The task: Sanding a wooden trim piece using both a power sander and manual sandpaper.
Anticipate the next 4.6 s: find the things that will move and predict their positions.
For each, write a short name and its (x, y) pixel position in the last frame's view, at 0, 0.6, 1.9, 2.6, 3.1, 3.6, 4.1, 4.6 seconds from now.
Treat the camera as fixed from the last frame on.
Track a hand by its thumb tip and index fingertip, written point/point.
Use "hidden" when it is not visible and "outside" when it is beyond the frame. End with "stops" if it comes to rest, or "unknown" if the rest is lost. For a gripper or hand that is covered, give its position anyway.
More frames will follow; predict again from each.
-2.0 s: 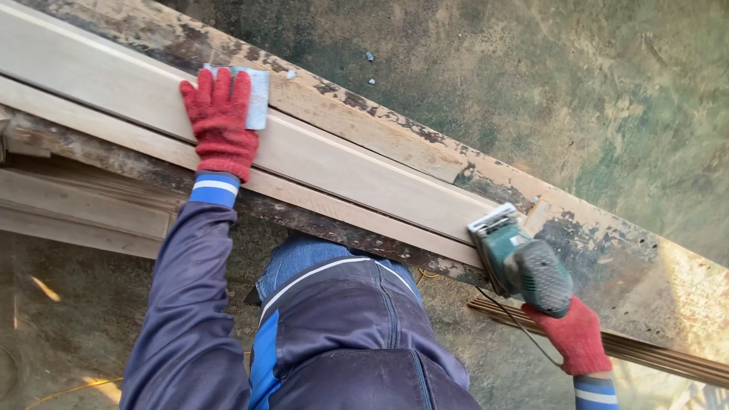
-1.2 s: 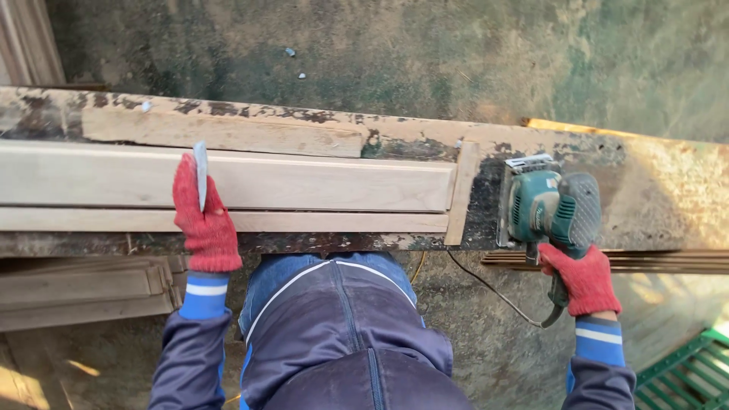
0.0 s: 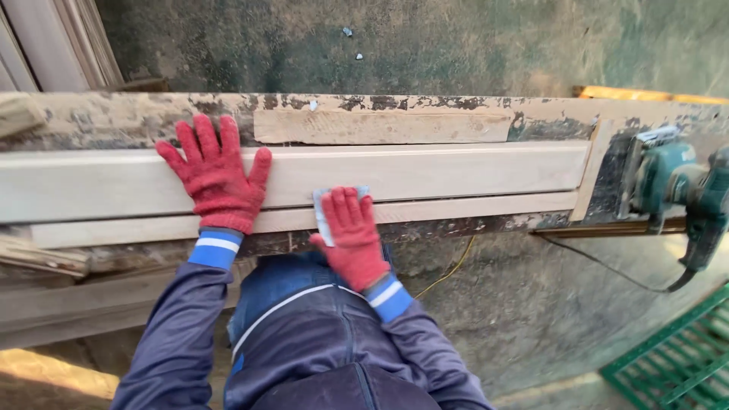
light blue sandpaper: (338, 210) (456, 200) (305, 189) (474, 202) (468, 199) (426, 199) (353, 202) (301, 194)
left hand: (272, 152)/(229, 117) (268, 149)/(225, 117) (263, 149)/(218, 117) (259, 147)/(215, 114) (259, 147)/(218, 112) (258, 146)/(219, 112) (260, 150)/(218, 118) (244, 151)/(213, 121)
right hand: (306, 241)/(323, 196) (430, 209)/(453, 181) (285, 236)/(284, 182) (445, 221)/(460, 190) (441, 211)/(455, 184) (397, 218)/(406, 187) (327, 240)/(326, 201) (271, 236)/(267, 193)

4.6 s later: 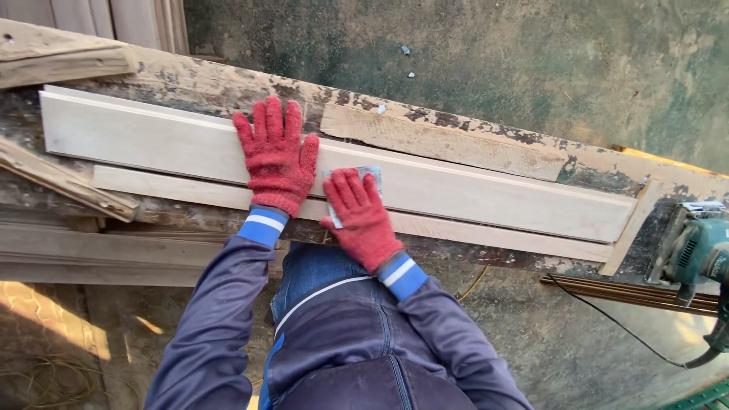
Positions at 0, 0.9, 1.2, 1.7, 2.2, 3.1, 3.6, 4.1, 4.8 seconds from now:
light blue sandpaper: (354, 189) (421, 181) (332, 159) (375, 167) (418, 188) (315, 170) (391, 199) (439, 211) (383, 185)
left hand: (316, 137)/(295, 104) (225, 115)/(189, 77) stops
right hand: (318, 223)/(324, 181) (379, 196)/(410, 166) (293, 190)/(305, 154) (336, 192)/(350, 159) (379, 201)/(399, 175) (280, 203)/(289, 168) (357, 215)/(371, 189) (410, 219)/(424, 197) (342, 197)/(358, 170)

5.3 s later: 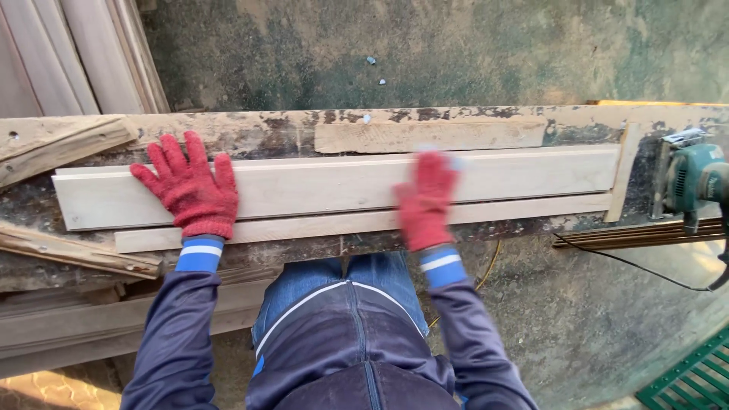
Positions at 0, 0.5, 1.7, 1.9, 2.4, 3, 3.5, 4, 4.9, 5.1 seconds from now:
light blue sandpaper: (437, 164) (552, 162) (473, 181) (479, 179) (465, 177) (526, 180) (532, 170) (530, 164) (619, 192) (593, 190)
left hand: (228, 157)/(191, 135) (263, 144)/(232, 130) (379, 139)/(344, 117) (379, 139)/(346, 115) (380, 138)/(347, 115) (374, 138)/(345, 116) (370, 142)/(348, 120) (369, 143)/(345, 119) (384, 143)/(352, 118) (383, 144)/(352, 121)
right hand: (392, 185)/(419, 153) (526, 172)/(545, 148) (466, 221)/(453, 195) (474, 217)/(461, 191) (462, 215)/(448, 189) (504, 211)/(500, 183) (499, 193)/(514, 163) (496, 186)/(514, 156) (594, 188)/(611, 172) (557, 191)/(584, 171)

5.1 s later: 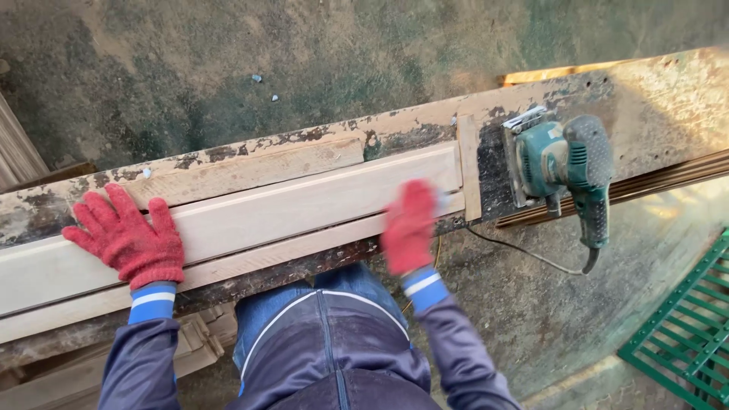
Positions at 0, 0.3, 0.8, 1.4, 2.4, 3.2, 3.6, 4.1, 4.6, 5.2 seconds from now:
light blue sandpaper: (426, 199) (461, 170) (459, 186) (354, 184) outside outside outside outside outside outside
left hand: (160, 201)/(111, 185) (157, 203)/(109, 187) (158, 200)/(110, 184) (163, 203)/(108, 181) outside outside outside outside outside outside
right hand: (392, 206)/(413, 181) (430, 173)/(451, 151) (428, 198)/(445, 173) (312, 217)/(330, 180) outside outside outside outside (12, 312)/outside outside

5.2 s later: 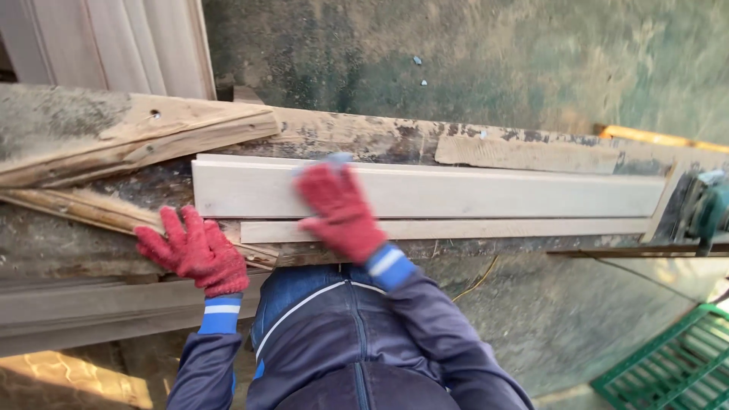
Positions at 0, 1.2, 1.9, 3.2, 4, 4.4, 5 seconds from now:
light blue sandpaper: (325, 171) (503, 179) (614, 194) (643, 216) (421, 231) (354, 218) (247, 163)
left hand: (208, 219)/(191, 205) (457, 182)/(440, 156) (456, 180)/(448, 153) (473, 215)/(441, 199) (395, 265)/(384, 243) (312, 235)/(313, 236) (260, 221)/(227, 197)
right hand: (295, 231)/(296, 183) (474, 215)/(483, 183) (579, 211)/(608, 189) (603, 214)/(640, 199) (432, 228)/(431, 211) (338, 232)/(354, 188) (242, 167)/(246, 163)

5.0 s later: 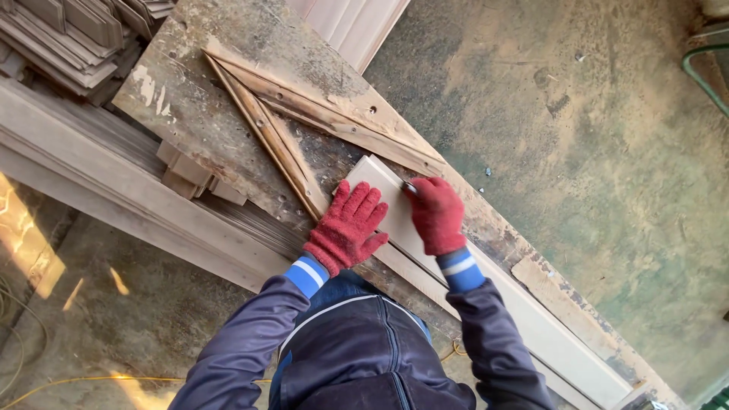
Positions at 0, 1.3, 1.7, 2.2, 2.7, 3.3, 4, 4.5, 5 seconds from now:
light blue sandpaper: (410, 187) (403, 184) (523, 290) (502, 278) (552, 319) (550, 326) (519, 289) (615, 372) (618, 375)
left hand: (391, 234)/(386, 203) (389, 229)/(386, 205) (392, 235)/(394, 209) (504, 310)/(475, 256) (494, 318)/(472, 254) (500, 319)/(475, 256) (499, 318)/(476, 255) (526, 343)/(510, 301) (546, 359)/(528, 313)
right hand: (404, 187)/(409, 187) (400, 182)/(402, 183) (525, 288)/(521, 287) (508, 277)/(508, 279) (553, 320)/(551, 318) (547, 325)/(548, 325) (522, 290)/(520, 290) (612, 370)/(612, 371) (622, 374)/(618, 375)

